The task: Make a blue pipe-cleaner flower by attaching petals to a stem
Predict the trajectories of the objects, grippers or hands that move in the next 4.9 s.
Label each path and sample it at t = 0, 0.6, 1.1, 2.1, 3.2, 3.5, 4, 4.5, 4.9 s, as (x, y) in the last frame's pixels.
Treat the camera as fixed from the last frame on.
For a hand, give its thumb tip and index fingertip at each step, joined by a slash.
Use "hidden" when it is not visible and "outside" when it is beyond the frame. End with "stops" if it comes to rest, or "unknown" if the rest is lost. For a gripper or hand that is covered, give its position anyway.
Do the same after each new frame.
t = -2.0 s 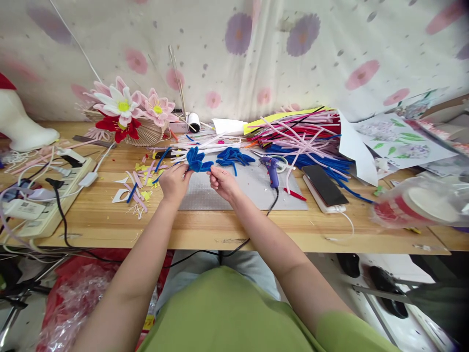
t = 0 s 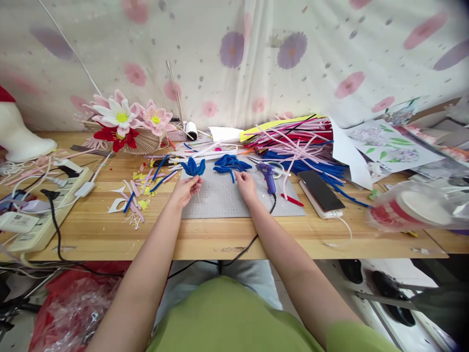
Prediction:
blue pipe-cleaner flower: (193, 168) (190, 171) (189, 170) (190, 172) (192, 172) (184, 172) stops
blue pipe-cleaner petal: (224, 170) (225, 171) (230, 173) (208, 189) (207, 186) (202, 183) stops
left hand: (200, 176)/(200, 179) (199, 182)/(198, 180) (196, 181)/(196, 179) (208, 189)/(202, 181) (209, 190)/(202, 182) (204, 186)/(197, 180) stops
right hand: (236, 172)/(238, 181) (235, 176)/(236, 177) (231, 177)/(231, 179) (219, 179)/(218, 184) (229, 172)/(229, 178) (231, 172)/(234, 178) (235, 186)/(235, 183) (233, 184)/(235, 184) (244, 188)/(245, 186)

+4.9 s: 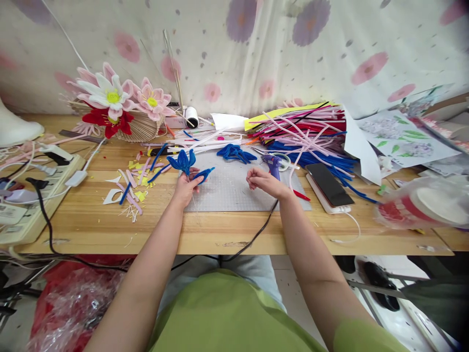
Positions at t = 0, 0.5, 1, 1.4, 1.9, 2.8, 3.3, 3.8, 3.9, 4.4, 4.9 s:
purple hot glue gun: (273, 165) (274, 168) (268, 158) (240, 174) stops
right hand: (249, 181)/(249, 178) (265, 173)/(269, 170) (260, 164)/(258, 163) (233, 181)/(236, 183) stops

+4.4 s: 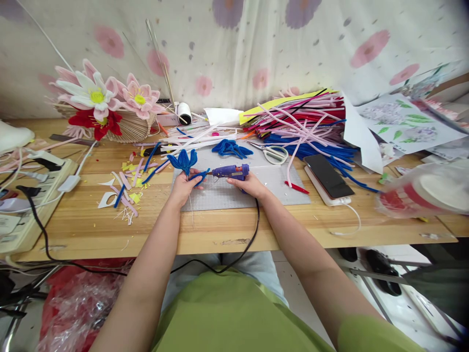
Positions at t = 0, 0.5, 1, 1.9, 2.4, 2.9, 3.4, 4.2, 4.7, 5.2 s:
purple hot glue gun: (233, 171) (233, 171) (235, 171) (236, 171) (237, 170) (236, 170) (236, 170) (236, 171) (238, 170) (277, 155)
right hand: (226, 180)/(231, 180) (227, 179)/(231, 180) (228, 178)/(233, 179) (229, 178)/(235, 180) (229, 178)/(234, 179) (229, 179)/(232, 179) (228, 178)/(232, 178) (228, 179)/(232, 179) (232, 179)/(237, 180) (268, 160)/(268, 164)

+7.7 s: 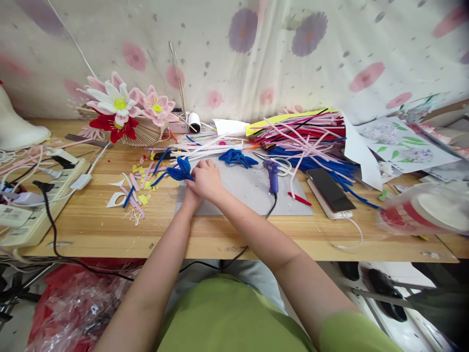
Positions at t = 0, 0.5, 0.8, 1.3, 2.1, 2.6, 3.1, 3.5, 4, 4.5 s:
blue pipe-cleaner flower: (180, 171) (221, 141) (222, 166) (217, 156) (209, 171) (208, 173) (209, 173) (207, 172) (205, 172) (199, 167)
blue pipe-cleaner petal: (202, 182) (204, 183) (196, 182) (196, 187) (208, 192) (207, 191) (204, 186) (201, 183) (201, 182) (193, 179)
right hand: (186, 178)/(192, 177) (222, 154)/(229, 150) (230, 174)/(234, 168) (222, 166)/(226, 165) (217, 175)/(221, 178) (215, 179)/(220, 182) (215, 180)/(221, 179) (213, 179)/(219, 178) (213, 181)/(216, 179) (220, 176)/(224, 175)

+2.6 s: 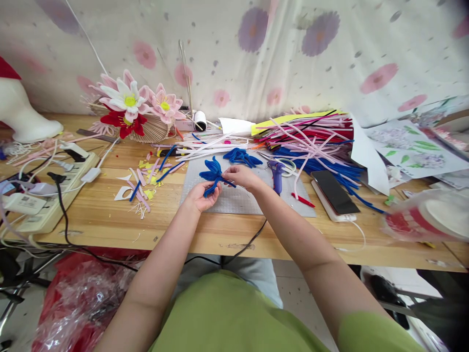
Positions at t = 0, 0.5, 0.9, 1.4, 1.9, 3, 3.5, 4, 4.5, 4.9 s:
blue pipe-cleaner flower: (213, 171) (214, 171) (212, 170) (210, 170) (204, 164) (210, 152) (210, 157) (213, 153) (215, 154) (217, 157)
blue pipe-cleaner petal: (211, 189) (208, 183) (205, 181) (205, 179) (197, 176) hidden hidden hidden hidden hidden
left hand: (215, 183)/(218, 178) (211, 177)/(217, 175) (219, 177)/(216, 178) (219, 176)/(220, 176) (213, 172)/(216, 170) (217, 166)/(210, 164) (219, 169)/(213, 166) (218, 168)/(213, 166) (212, 163)/(211, 170) (210, 166)/(214, 168)
right hand: (219, 177)/(224, 180) (219, 178)/(225, 177) (218, 177)/(223, 176) (217, 179)/(220, 177) (224, 174)/(228, 173) (215, 169)/(226, 160) (220, 163)/(224, 158) (216, 167)/(227, 158) (218, 169)/(227, 161) (216, 168)/(223, 164)

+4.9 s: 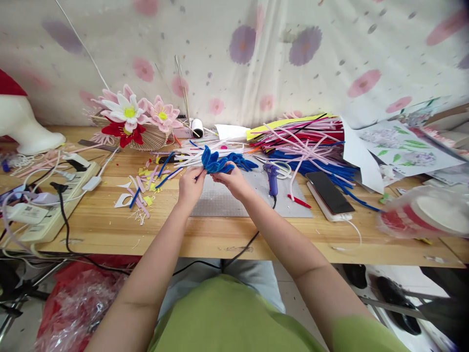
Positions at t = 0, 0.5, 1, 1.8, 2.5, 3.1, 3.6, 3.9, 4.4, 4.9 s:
blue pipe-cleaner flower: (213, 162) (212, 164) (214, 166) (211, 166) (211, 168) (202, 163) (207, 168) (208, 171) (206, 169) (200, 167)
left hand: (207, 171)/(210, 173) (212, 175)/(210, 173) (209, 176)/(209, 176) (206, 176)/(206, 180) (205, 178)/(206, 182) (204, 171)/(204, 178) (210, 177)/(213, 179) (214, 179)/(215, 181) (212, 177)/(213, 180) (208, 173)/(212, 175)
right hand: (212, 173)/(219, 169) (215, 177)/(220, 168) (218, 179)/(226, 164) (217, 179)/(224, 163) (216, 179)/(222, 164) (227, 179)/(229, 169) (218, 183)/(220, 183) (212, 179)/(216, 181) (210, 179)/(214, 180) (204, 183)/(208, 188)

